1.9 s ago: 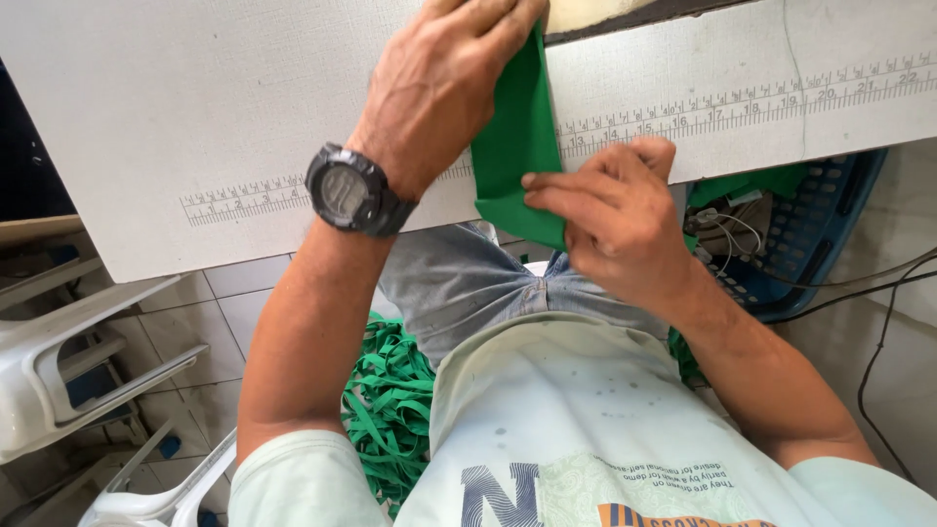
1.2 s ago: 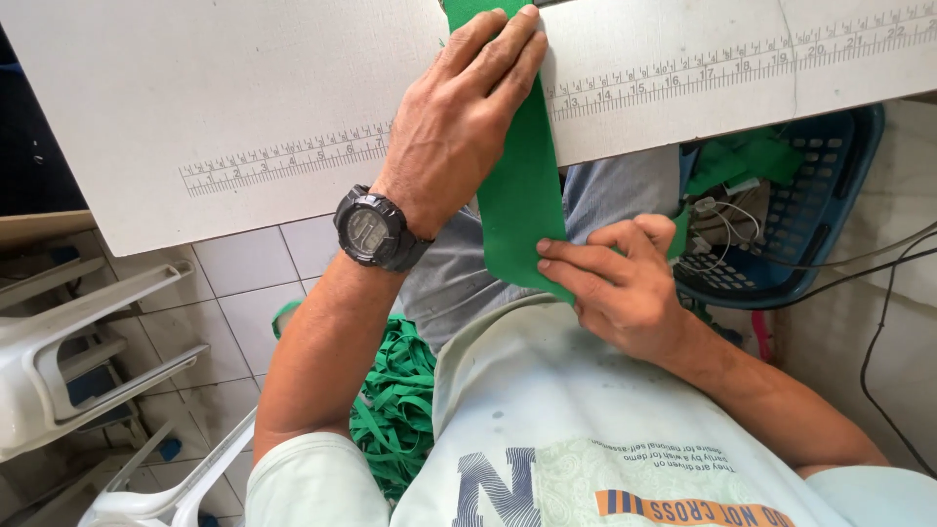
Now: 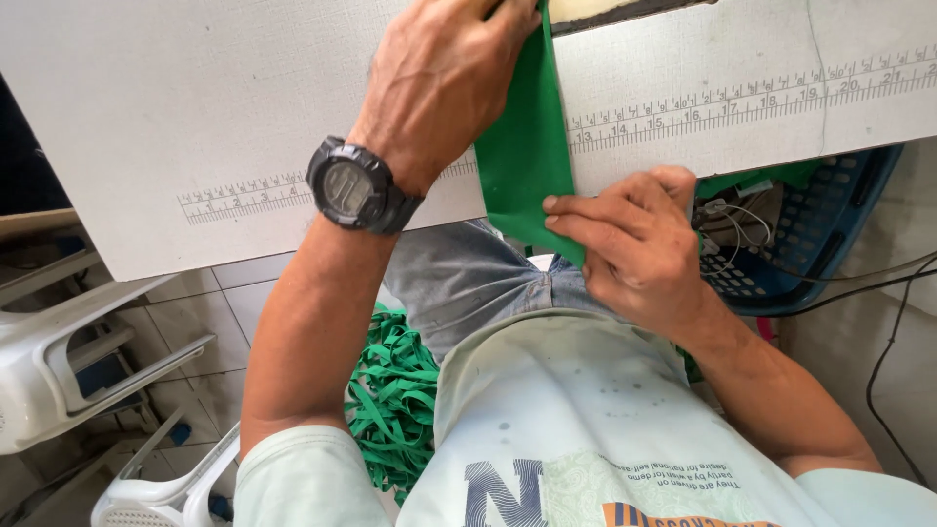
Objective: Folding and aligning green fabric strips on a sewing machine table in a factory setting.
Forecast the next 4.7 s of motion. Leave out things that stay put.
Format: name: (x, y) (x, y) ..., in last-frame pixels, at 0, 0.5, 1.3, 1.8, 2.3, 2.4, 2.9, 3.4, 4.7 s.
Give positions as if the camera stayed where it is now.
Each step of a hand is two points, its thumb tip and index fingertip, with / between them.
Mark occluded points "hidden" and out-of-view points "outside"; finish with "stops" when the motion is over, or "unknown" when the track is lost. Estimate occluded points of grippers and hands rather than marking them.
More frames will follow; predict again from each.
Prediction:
wide green fabric strip: (527, 146) (530, 255) (542, 251) (527, 177) (530, 236) (528, 266) (538, 261) (540, 259) (530, 163)
left hand: (506, 13)/outside (522, 105)/(554, 66) (535, 122)/(561, 88) (510, 46)/(554, 4) (531, 102)/(557, 57) (529, 115)/(555, 81) (544, 112)/(556, 91) (543, 124)/(554, 103) unknown
right hand: (593, 215)/(551, 219) (545, 365)/(539, 355) (587, 333)/(555, 333) (589, 264)/(541, 264) (553, 354)/(543, 338) (557, 399)/(545, 377) (581, 374)/(554, 366) (582, 369)/(558, 361) (588, 251)/(550, 252)

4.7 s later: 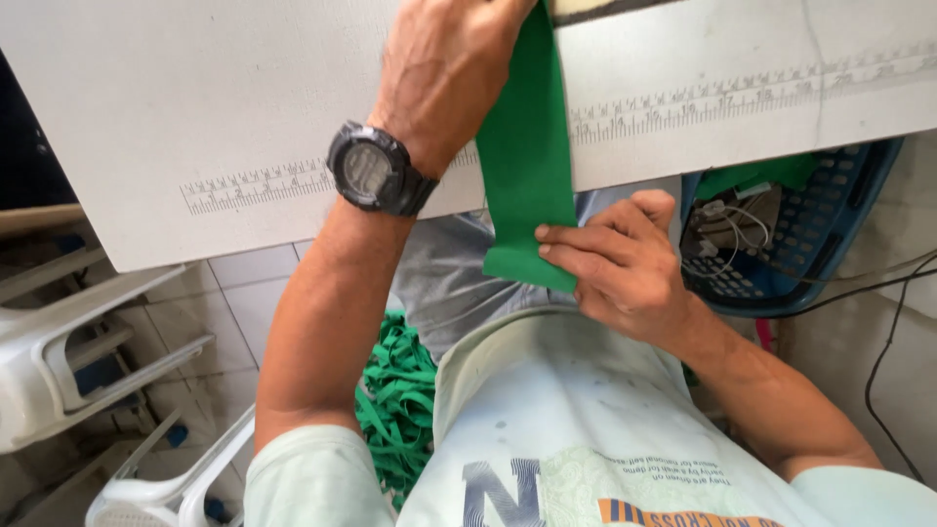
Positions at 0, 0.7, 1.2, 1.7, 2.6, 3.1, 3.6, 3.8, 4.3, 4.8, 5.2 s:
wide green fabric strip: (529, 154) (540, 217) (544, 229) (546, 220) (527, 135) (536, 232) (537, 231) (537, 227) (534, 192) (536, 153) (544, 184)
right hand: (586, 241)/(548, 243) (556, 310)/(561, 302) (570, 306)/(559, 300) (570, 313)/(560, 295) (552, 185)/(538, 177) (565, 342)/(548, 326) (584, 349)/(554, 330) (580, 352)/(552, 326) (574, 321)/(552, 285) (553, 259)/(543, 213) (560, 257)/(547, 248)

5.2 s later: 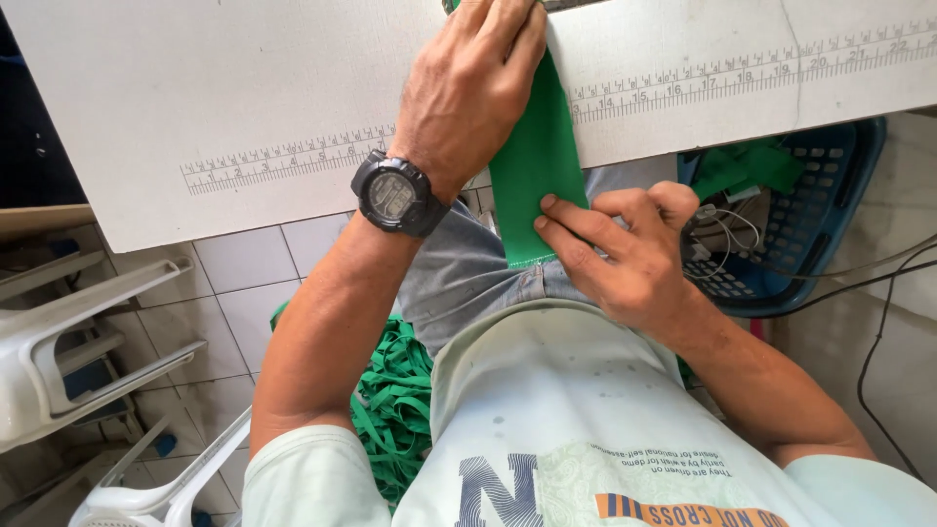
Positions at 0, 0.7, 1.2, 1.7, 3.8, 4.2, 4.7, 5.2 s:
wide green fabric strip: (537, 154) (535, 142) (526, 98) (512, 83) (536, 43) (543, 65) (519, 64) (518, 68)
left hand: (521, 25)/(536, 4) (531, 22)/(544, 5) outside (481, 4)/outside unknown
right hand: (554, 223)/(541, 217) (558, 217)/(544, 215) (545, 167)/(534, 165) (519, 136)/(509, 129) (529, 81)/(521, 83) (540, 110)/(565, 79) (544, 59)/(547, 51) (555, 57)/(544, 35)

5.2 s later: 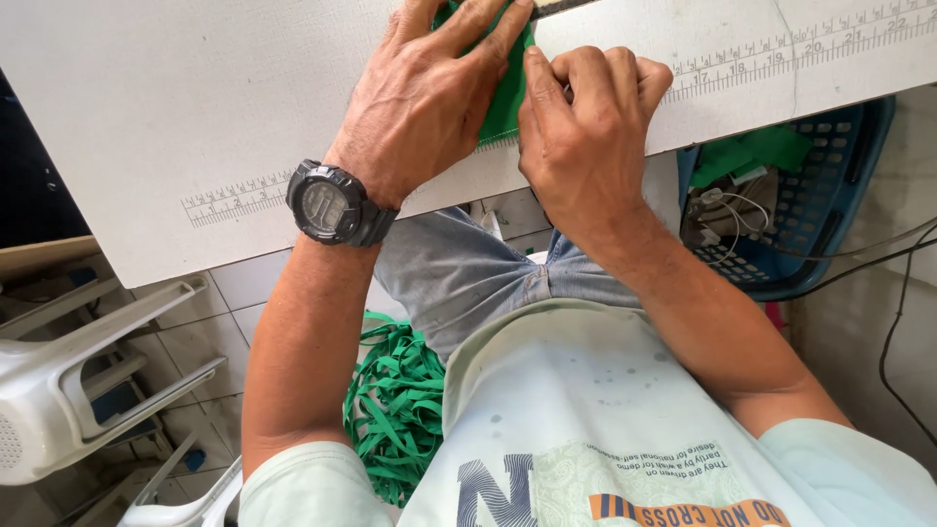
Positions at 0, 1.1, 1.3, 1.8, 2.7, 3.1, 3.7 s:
wide green fabric strip: (505, 85) (494, 37) (493, 33) (494, 7) (504, 11) (519, 26) (502, 14)
left hand: (500, 56)/(529, 7) (498, 48)/(520, 2) (491, 23)/outside (480, 9)/outside (515, 34)/outside (509, 33)/outside (496, 37)/(520, 10)
right hand: (541, 71)/(528, 51) (539, 56)/(533, 43) (534, 30)/(527, 32) (509, 23)/outside (542, 23)/(538, 50) (552, 65)/(550, 22) (565, 67)/(528, 37)

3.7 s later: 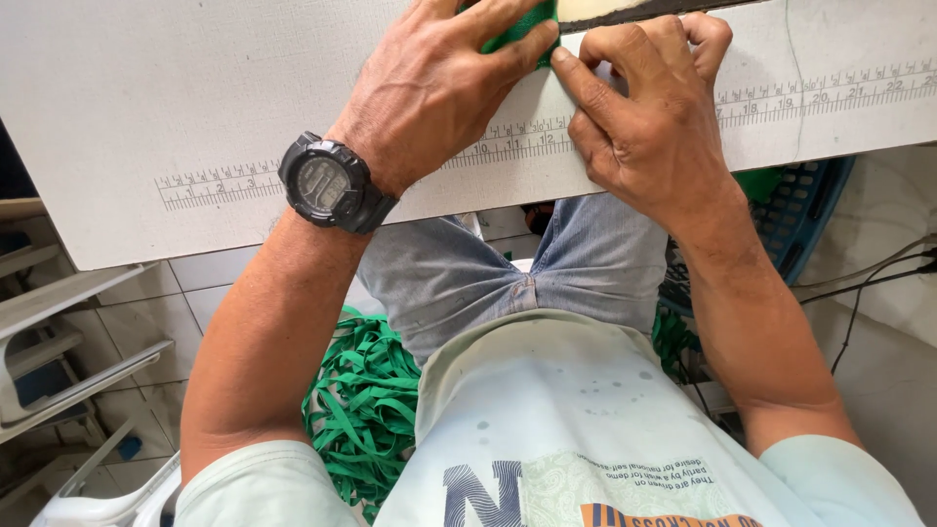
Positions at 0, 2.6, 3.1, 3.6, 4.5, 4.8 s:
wide green fabric strip: (530, 26) hidden hidden hidden (528, 209) (418, 254)
left hand: (520, 49)/(551, 26) outside unknown
right hand: (586, 89)/(554, 54) (563, 82)/(609, 8) (557, 80)/outside (568, 92)/(614, 11) (570, 147)/(566, 97) (579, 158)/(566, 114)

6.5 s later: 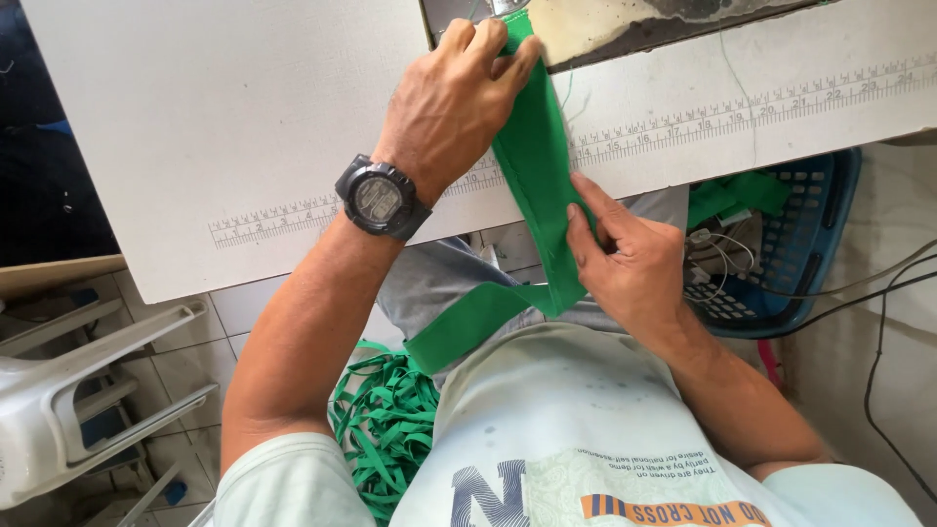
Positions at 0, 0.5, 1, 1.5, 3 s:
wide green fabric strip: (548, 212) (545, 214) (541, 216) (542, 216) (515, 197)
left hand: (510, 70)/(532, 35) (507, 57)/(515, 43) (522, 67)/(519, 43) (533, 74)/(513, 31) (514, 27)/(494, 25)
right hand: (575, 211)/(576, 176) (574, 216)/(569, 178) (571, 220)/(561, 188) (569, 222)/(560, 188) (543, 194)/(534, 150)

